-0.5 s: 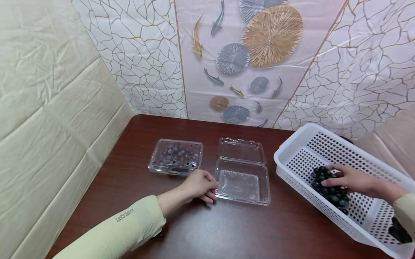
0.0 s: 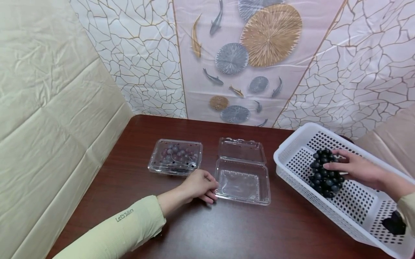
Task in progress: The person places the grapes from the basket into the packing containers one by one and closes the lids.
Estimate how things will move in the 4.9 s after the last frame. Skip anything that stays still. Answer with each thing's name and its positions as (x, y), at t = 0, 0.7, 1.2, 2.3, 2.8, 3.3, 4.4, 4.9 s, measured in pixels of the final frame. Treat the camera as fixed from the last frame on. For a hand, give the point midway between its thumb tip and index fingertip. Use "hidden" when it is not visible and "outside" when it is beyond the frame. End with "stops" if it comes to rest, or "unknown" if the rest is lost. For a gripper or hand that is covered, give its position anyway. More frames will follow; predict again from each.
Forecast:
bunch of black grapes: (326, 173) (307, 149) (273, 157) (240, 181) stops
left hand: (222, 185) (222, 184) (221, 184) (221, 184) (222, 184) (222, 184) (222, 185) (219, 174)
right hand: (330, 158) (313, 135) (271, 144) (235, 171) (232, 172) (244, 169) (276, 196) (274, 202)

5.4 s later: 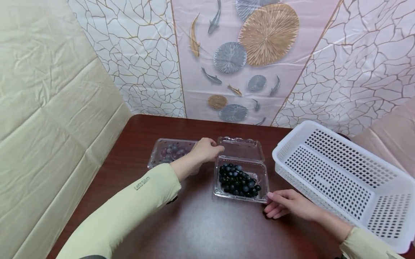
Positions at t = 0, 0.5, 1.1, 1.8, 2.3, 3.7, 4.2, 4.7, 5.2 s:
left hand: (224, 147) (225, 147) (225, 142) (223, 139) (228, 147) (230, 181) (228, 179) (214, 187) (221, 189)
right hand: (270, 198) (267, 199) (267, 198) (264, 195) stops

